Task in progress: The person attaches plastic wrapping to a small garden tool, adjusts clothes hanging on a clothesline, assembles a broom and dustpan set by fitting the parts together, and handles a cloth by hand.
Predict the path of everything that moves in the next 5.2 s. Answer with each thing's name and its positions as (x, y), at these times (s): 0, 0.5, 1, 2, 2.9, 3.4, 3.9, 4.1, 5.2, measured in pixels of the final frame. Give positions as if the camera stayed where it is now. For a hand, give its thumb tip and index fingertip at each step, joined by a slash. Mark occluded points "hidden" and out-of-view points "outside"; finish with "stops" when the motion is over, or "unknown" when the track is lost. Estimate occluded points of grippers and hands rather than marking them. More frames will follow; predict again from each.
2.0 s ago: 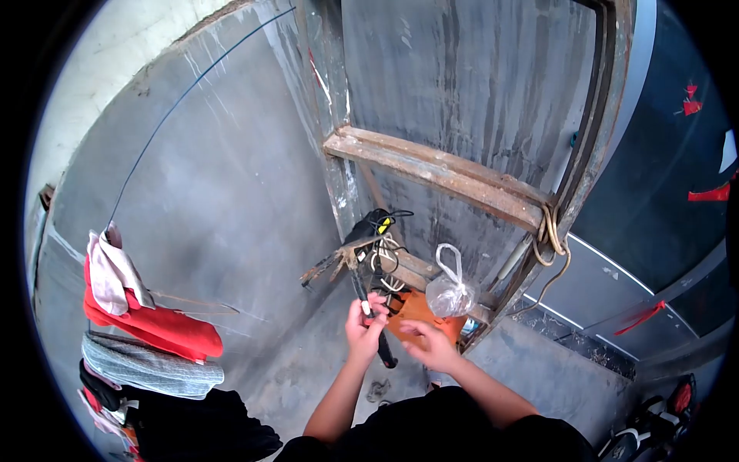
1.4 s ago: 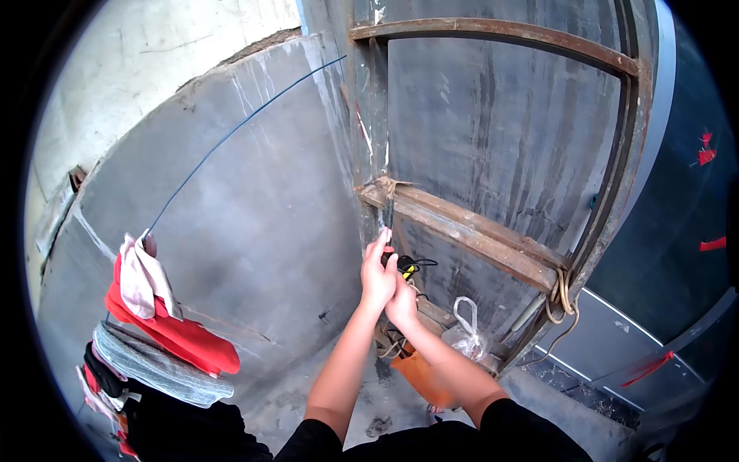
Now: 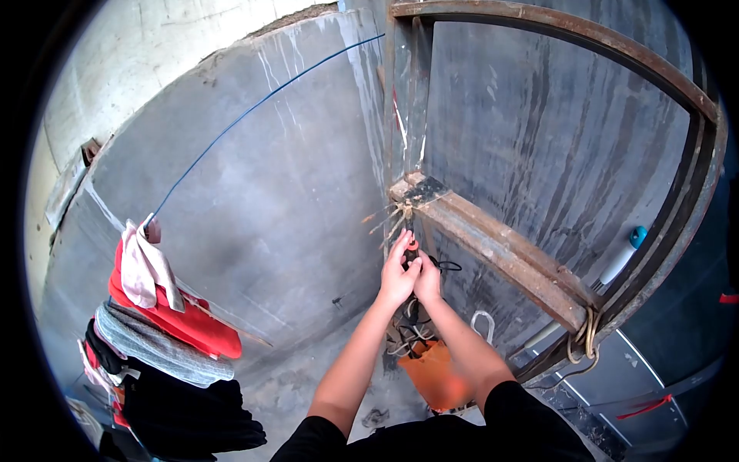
small black-handled garden hoe: (410, 226) (408, 229) (451, 211) (443, 209) stops
pale pink top on blue hanger: hidden hidden hidden hidden hidden (131, 423) (131, 423) (131, 423) (142, 405)
left hand: (417, 261)/(408, 232) (413, 253)/(401, 231) (452, 240)/(439, 210) (432, 268)/(427, 247) outside outside outside outside (103, 368)/(104, 367)
right hand: (413, 263)/(418, 249) (414, 269)/(422, 253) (494, 267)/(501, 237) (467, 271)/(470, 258) (377, 443)/(375, 441) outside outside (153, 451)/(152, 450) (116, 427)/(113, 426)

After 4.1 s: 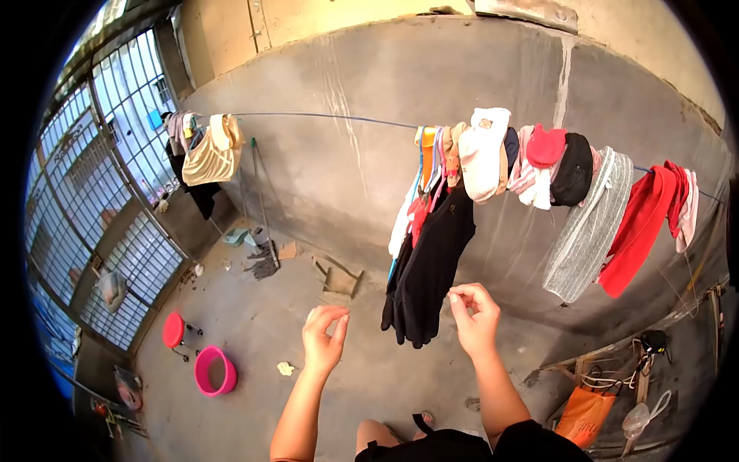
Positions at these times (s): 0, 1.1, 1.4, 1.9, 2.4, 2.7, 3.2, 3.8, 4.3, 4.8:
pale pink top on blue hanger: (403, 225) (466, 236) (532, 257) (584, 265) (536, 257) stops
left hand: (346, 318)/(345, 313) (488, 162)/(489, 163) (558, 180)/(558, 179) (598, 190)/(596, 185) (465, 303)/(468, 298) (324, 355)/(323, 354) (237, 377)/(235, 377) (222, 354)/(223, 355) (286, 373)/(287, 371) (378, 354)/(378, 354)
right hand: (452, 297)/(453, 294) (490, 235)/(496, 230) (529, 282)/(537, 278) (539, 324)/(543, 321) (465, 343)/(468, 339) (384, 365)/(384, 363) (255, 377)/(256, 375) (234, 350)/(240, 353) (337, 409)/(342, 405) (412, 368)/(415, 367)

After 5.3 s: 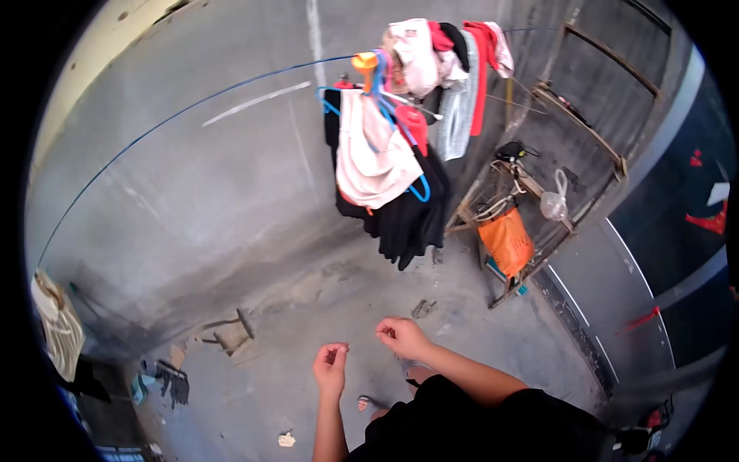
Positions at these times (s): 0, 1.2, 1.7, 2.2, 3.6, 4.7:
dirty grey rag: (424, 308) (424, 308) (424, 308) (424, 308) outside outside
left hand: (343, 348)/(343, 347) (350, 427)/(352, 429) (375, 400)/(376, 400) (407, 369)/(407, 368) outside unknown
right hand: (380, 336)/(381, 333) (390, 368)/(388, 365) (413, 346)/(411, 341) (424, 320)/(427, 313) outside outside

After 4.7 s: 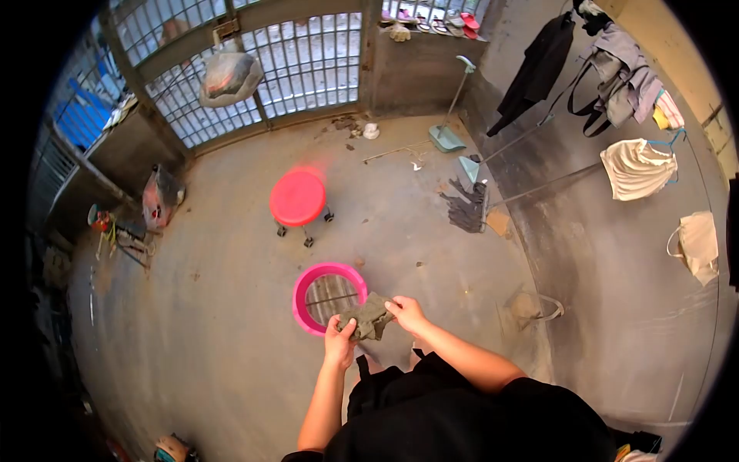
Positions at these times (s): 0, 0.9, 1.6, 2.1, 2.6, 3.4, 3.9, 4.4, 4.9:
dirty grey rag: (368, 318) (438, 169) (426, 101) (464, 92) (470, 99) (460, 91) (438, 85) (414, 95) (414, 113)
light blue long-handled dustpan: (446, 137) (446, 137) (446, 137) (446, 137) (446, 137) (447, 135) (417, 129) (392, 135) (410, 145)
light blue broom: (471, 167) (471, 167) (471, 167) (471, 167) (471, 167) (474, 137) (465, 119) (414, 106) (403, 118)
left hand: (353, 320)/(349, 316) (438, 147)/(436, 149) (427, 77)/(425, 79) (466, 71)/(463, 71) (475, 80)/(469, 81) (468, 75)/(465, 73) (448, 65)/(438, 65) (422, 65)/(414, 65) (426, 83)/(418, 87)
right hand: (384, 304)/(385, 306) (508, 182)/(506, 183) (464, 98)/(464, 100) (480, 85)/(480, 87) (532, 135)/(533, 141) (505, 89)/(506, 90) (482, 69)/(484, 67) (428, 34)/(431, 34) (427, 49)/(431, 48)

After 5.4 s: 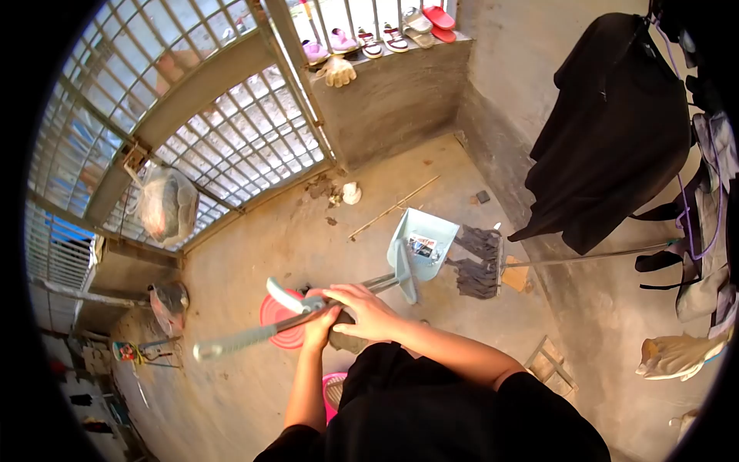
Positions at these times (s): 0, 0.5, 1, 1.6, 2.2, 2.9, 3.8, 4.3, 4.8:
dirty grey rag: (346, 336) hidden hidden (296, 344) (236, 348) (178, 410) (130, 360) (103, 347) (101, 334)
light blue long-handled dustpan: (424, 244) (413, 239) (402, 239) (335, 251) (244, 272) (212, 355) (187, 338) (158, 327) (163, 331)
light blue broom: (403, 274) (395, 272) (385, 271) (306, 287) (246, 279) (199, 313) (165, 311) (152, 318) (142, 310)
left hand: (339, 308)/(329, 294) (342, 317)/(337, 310) (324, 304)/(323, 298) (283, 320)/(280, 320) (219, 333)/(212, 333) (167, 402)/(168, 405) (123, 354)/(125, 356) (97, 340)/(100, 341) (95, 327)/(97, 330)
right hand: (339, 328)/(327, 292) (322, 319)/(311, 301) (305, 315)/(295, 297) (259, 334)/(243, 319) (202, 344)/(185, 344) (153, 343)/(149, 340) (122, 316)/(121, 314) (107, 315)/(106, 313) (99, 303)/(98, 300)

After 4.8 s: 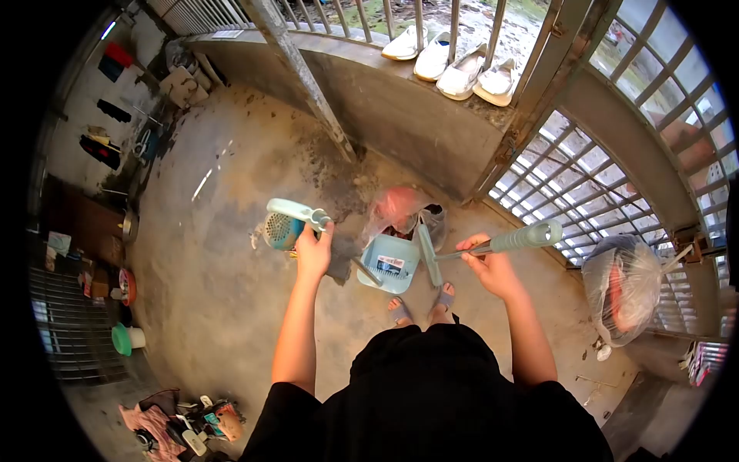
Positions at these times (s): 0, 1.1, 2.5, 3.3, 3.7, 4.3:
dirty grey rag: (341, 260) (357, 186) (384, 208) (392, 228) (399, 255) (315, 375)
light blue long-handled dustpan: (389, 264) (410, 233) (419, 246) (424, 255) (435, 249) (325, 300)
light blue broom: (431, 256) (469, 239) (469, 234) (475, 244) (480, 247) (296, 368)
left hand: (329, 223)/(322, 222) (349, 153)/(341, 162) (376, 173)/(365, 178) (380, 199)/(366, 205) (393, 236)/(384, 237) (308, 348)/(295, 339)
right hand: (465, 256)/(467, 248) (490, 239)/(493, 235) (487, 234)/(490, 229) (485, 232)/(486, 225) (465, 230)/(467, 219) (279, 374)/(268, 352)

